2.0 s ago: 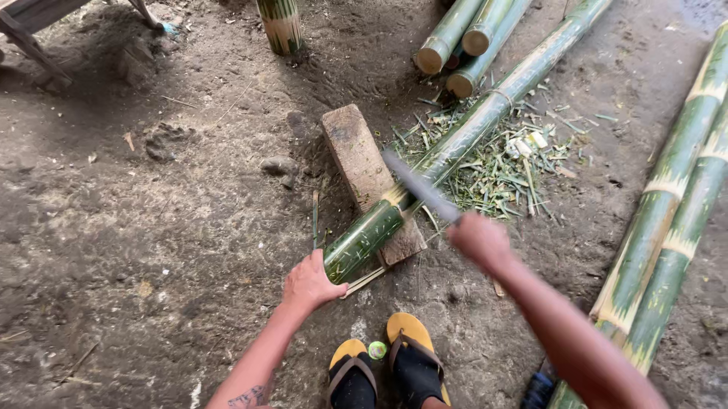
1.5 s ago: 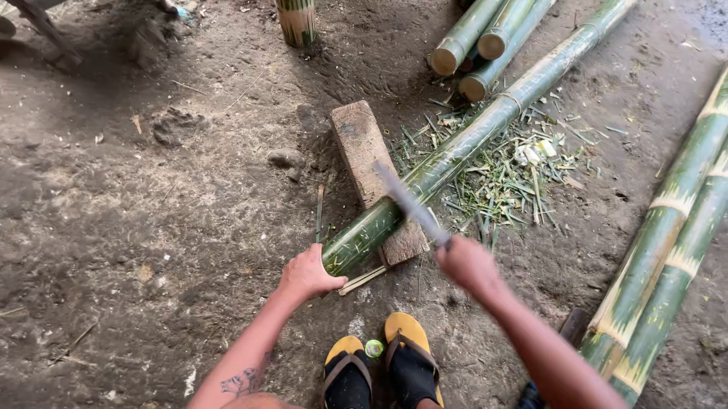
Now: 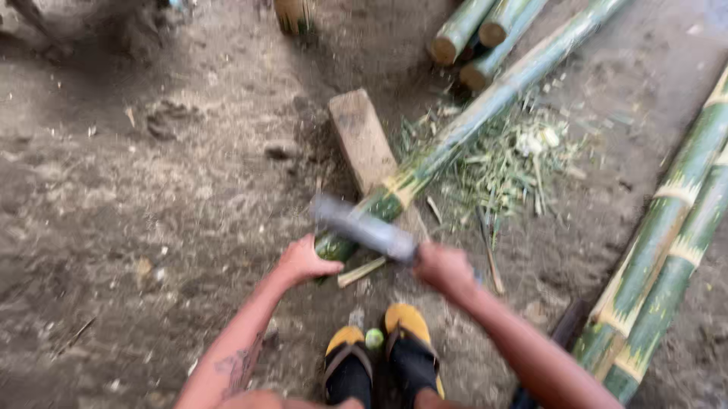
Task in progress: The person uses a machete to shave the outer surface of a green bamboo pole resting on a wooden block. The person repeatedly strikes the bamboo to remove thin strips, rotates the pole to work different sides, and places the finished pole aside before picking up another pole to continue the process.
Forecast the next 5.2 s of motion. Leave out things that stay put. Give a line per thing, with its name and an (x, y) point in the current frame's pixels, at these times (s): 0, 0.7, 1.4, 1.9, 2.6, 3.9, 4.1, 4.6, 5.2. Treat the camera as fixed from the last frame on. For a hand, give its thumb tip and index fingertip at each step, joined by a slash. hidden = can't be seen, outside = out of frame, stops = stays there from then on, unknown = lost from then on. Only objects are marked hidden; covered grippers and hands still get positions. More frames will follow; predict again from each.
machete: (373, 232) (485, 161) (459, 174) (393, 188) (421, 195) (364, 240) (414, 182) (477, 160) (422, 193)
long green bamboo pole: (491, 102) (498, 98) (494, 109) (385, 174) (399, 174) (410, 196) stops
left hand: (340, 270)/(319, 246) (348, 265)/(321, 240) (406, 237)/(379, 204) (253, 310)/(254, 296) (334, 253)/(314, 222) (356, 279)/(330, 250) stops
right hand: (422, 248)/(433, 251) (492, 204)/(505, 216) (470, 220)/(490, 229) (426, 236)/(442, 225) (448, 243)/(464, 236) (428, 246)/(433, 241) (442, 229)/(452, 224) (491, 205)/(500, 204) (444, 239)/(452, 237)

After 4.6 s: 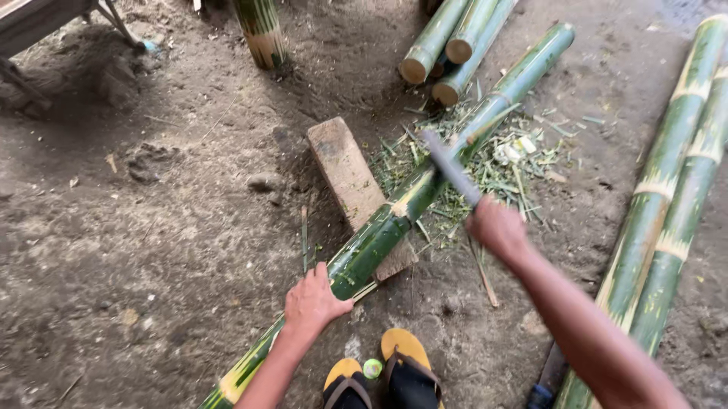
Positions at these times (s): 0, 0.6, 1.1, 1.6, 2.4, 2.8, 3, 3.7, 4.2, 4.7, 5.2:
machete: (456, 175) (405, 213) (364, 246) (355, 266) (416, 201) (406, 211) (385, 233) (412, 216) (416, 204) (419, 228) (385, 243)
long green bamboo pole: (396, 214) (396, 214) (393, 214) (393, 214) (392, 209) (390, 212) (388, 214) (393, 211) (402, 220) (405, 225) (411, 218)
left hand: (350, 302)/(321, 271) (349, 302)/(319, 273) (347, 301)/(321, 279) (346, 301)/(318, 274) (345, 296)/(318, 264) (344, 298)/(318, 267) (347, 298)/(318, 265) (345, 301)/(317, 267) (351, 302)/(324, 256) (342, 302)/(316, 265) (340, 294)/(318, 263)
right hand: (474, 218)/(483, 216) (431, 257)/(439, 253) (413, 280)/(421, 265) (421, 269)/(427, 259) (456, 239)/(463, 239) (441, 259)/(447, 254) (434, 264)/(440, 258) (458, 247)/(466, 245) (453, 250)/(463, 236) (438, 283)/(455, 284) (420, 287)/(438, 278)

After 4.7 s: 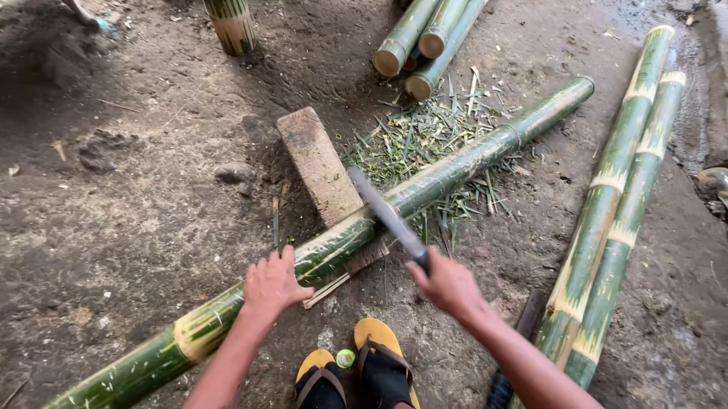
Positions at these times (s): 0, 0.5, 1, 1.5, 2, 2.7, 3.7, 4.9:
machete: (390, 219) (357, 234) (348, 245) (358, 233) (399, 195) (352, 229) (380, 211) (421, 186)
long green bamboo pole: (377, 217) (382, 210) (385, 209) (383, 207) (382, 206) (380, 199) (373, 201) (386, 204)
left hand: (312, 294)/(286, 257) (311, 286)/(288, 255) (311, 285)/(289, 252) (308, 286)/(283, 260) (307, 282)/(284, 251) (308, 275)/(286, 244) (306, 274)/(292, 256) (313, 282)/(290, 247)
right hand: (408, 273)/(425, 274) (390, 277)/(408, 268) (399, 268)/(415, 263) (404, 262)/(419, 255) (414, 245)/(428, 242) (395, 265)/(411, 256) (415, 252)/(428, 247) (425, 241)/(438, 242)

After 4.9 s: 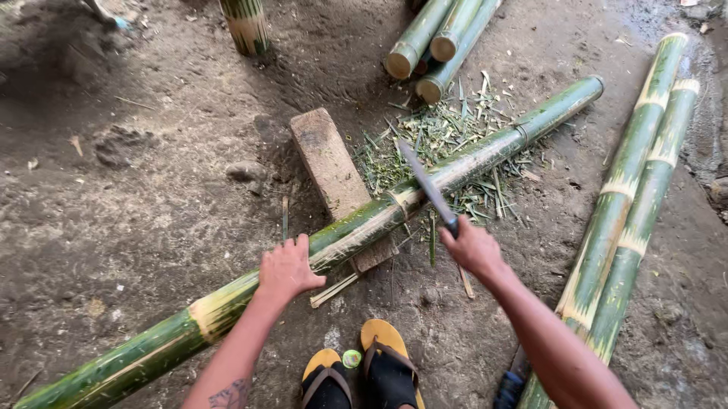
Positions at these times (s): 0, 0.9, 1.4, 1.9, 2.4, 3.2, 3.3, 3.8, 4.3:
machete: (430, 189) (417, 191) (398, 205) (354, 231) (368, 230) (439, 206) (435, 210) (396, 216) (390, 221)
left hand: (321, 282)/(298, 246) (322, 276)/(298, 246) (317, 272)/(297, 246) (315, 273)/(295, 252) (316, 267)/(297, 247) (340, 295)/(314, 267) (343, 301)/(314, 274) (334, 294)/(305, 265) (338, 294)/(309, 266)
right hand: (433, 243)/(445, 245) (424, 242)/(442, 241) (418, 251)/(432, 250) (405, 261)/(419, 255) (415, 259)/(428, 248) (456, 250)/(472, 252) (450, 254)/(467, 258) (414, 260)/(433, 271) (418, 252)/(434, 266)

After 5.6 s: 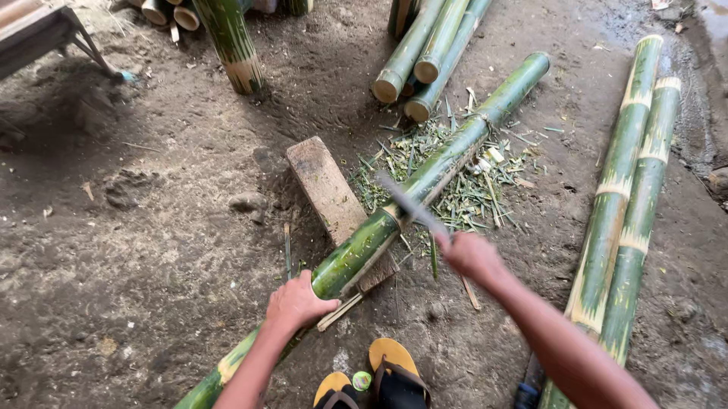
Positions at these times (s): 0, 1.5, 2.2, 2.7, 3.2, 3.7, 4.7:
machete: (415, 209) (355, 276) (406, 201) (448, 196) (400, 232) (384, 245) (388, 253)
long green bamboo pole: (390, 218) (385, 217) (388, 214) (399, 221) stops
left hand: (336, 306)/(307, 284) (331, 300)/(306, 281) (330, 297)/(311, 283) (340, 310)/(311, 269) (344, 320)/(314, 294) (347, 318)/(316, 293) (339, 312)/(311, 287)
right hand: (433, 242)/(448, 261) (398, 280)/(420, 282) (424, 236)/(443, 255) (459, 226)/(476, 252) (417, 275)/(439, 284) (416, 271)/(437, 282) (422, 279)/(443, 290)

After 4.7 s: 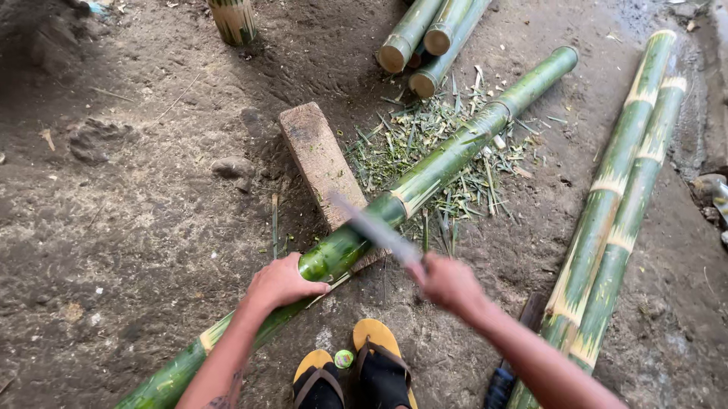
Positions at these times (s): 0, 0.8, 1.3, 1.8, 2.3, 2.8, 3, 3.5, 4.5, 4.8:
machete: (379, 233) (460, 171) (402, 214) (407, 209) (461, 181) (453, 177) (376, 240) (359, 252) (364, 250) (410, 207)
left hand: (325, 290)/(297, 262) (317, 284)/(293, 258) (328, 299)/(299, 270) (329, 295)/(299, 266) (327, 297)/(297, 268) (325, 293)/(295, 266) (322, 289)/(296, 259) (320, 284)/(296, 256) (315, 275)/(297, 257) (316, 267)/(304, 261)
right hand: (412, 262)/(432, 274) (468, 208)/(481, 229) (429, 247)/(445, 261) (416, 250)/(439, 258) (462, 218)/(475, 240) (450, 221)/(461, 246) (413, 266)/(432, 274) (404, 274)/(423, 279) (411, 263)/(429, 272) (434, 242)/(450, 257)

